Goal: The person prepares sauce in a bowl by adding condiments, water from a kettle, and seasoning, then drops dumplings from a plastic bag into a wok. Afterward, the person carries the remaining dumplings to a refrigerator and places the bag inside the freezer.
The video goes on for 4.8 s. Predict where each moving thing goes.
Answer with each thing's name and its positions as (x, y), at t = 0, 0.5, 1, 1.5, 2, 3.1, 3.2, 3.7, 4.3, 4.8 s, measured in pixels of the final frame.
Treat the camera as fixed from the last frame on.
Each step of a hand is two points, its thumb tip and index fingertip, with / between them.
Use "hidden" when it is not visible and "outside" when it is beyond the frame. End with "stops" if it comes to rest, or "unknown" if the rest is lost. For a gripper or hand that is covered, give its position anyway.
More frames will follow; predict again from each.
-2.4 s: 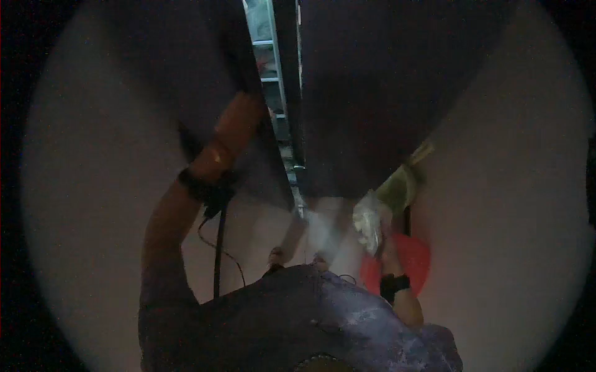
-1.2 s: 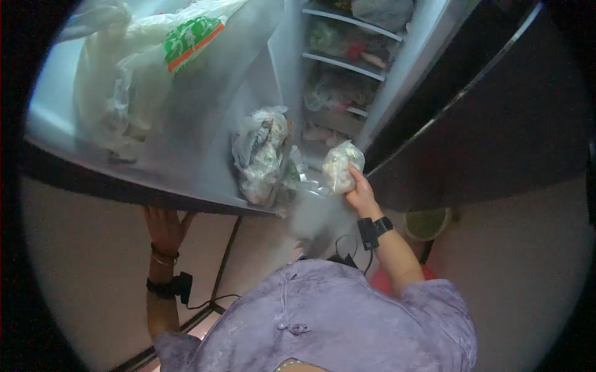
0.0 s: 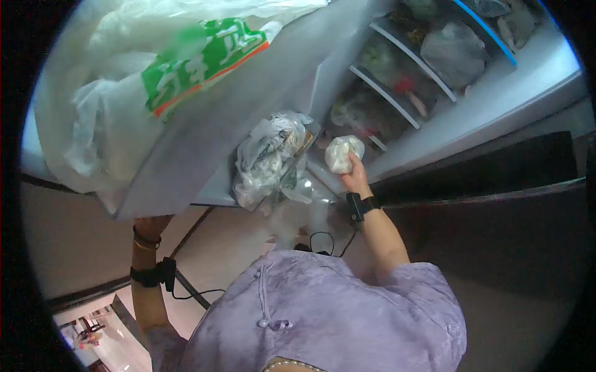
clear plastic bag of dumplings: (343, 153) (352, 114) (405, 105) (432, 59) (432, 64) (391, 83) (391, 83) (391, 83) hidden hidden
dark freezer door: (191, 130) hidden hidden hidden hidden hidden hidden (268, 61) (324, 60) (254, 41)
right hand: (351, 152)/(346, 146) (366, 113)/(362, 109) (417, 104)/(412, 101) (443, 58)/(440, 57) (438, 54)/(446, 61) (400, 89)/(394, 93) (391, 101)/(389, 102) (366, 198)/(362, 201) (288, 223)/(289, 220) (213, 153)/(215, 151)

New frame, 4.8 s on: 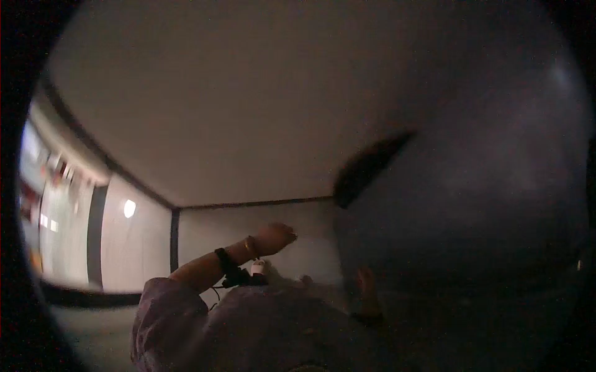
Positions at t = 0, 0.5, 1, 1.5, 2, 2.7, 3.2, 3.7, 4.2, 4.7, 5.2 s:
left hand: (286, 243)/(290, 240) (173, 302)/(173, 297) (149, 304)/(150, 303) (115, 289)/(118, 291) (86, 283)/(89, 285) (71, 283)/(73, 285) (48, 264)/(49, 265) (46, 264)/(48, 265) unknown
right hand: (361, 272)/(359, 268) (243, 239)/(242, 239) (222, 225)/(225, 226) (96, 200)/(98, 201) (101, 183)/(103, 180) (42, 213)/(43, 212) (60, 201)/(61, 200) (34, 209)/(35, 210) (44, 200)/(44, 200) (33, 186)/(34, 187) (40, 180)/(40, 181)

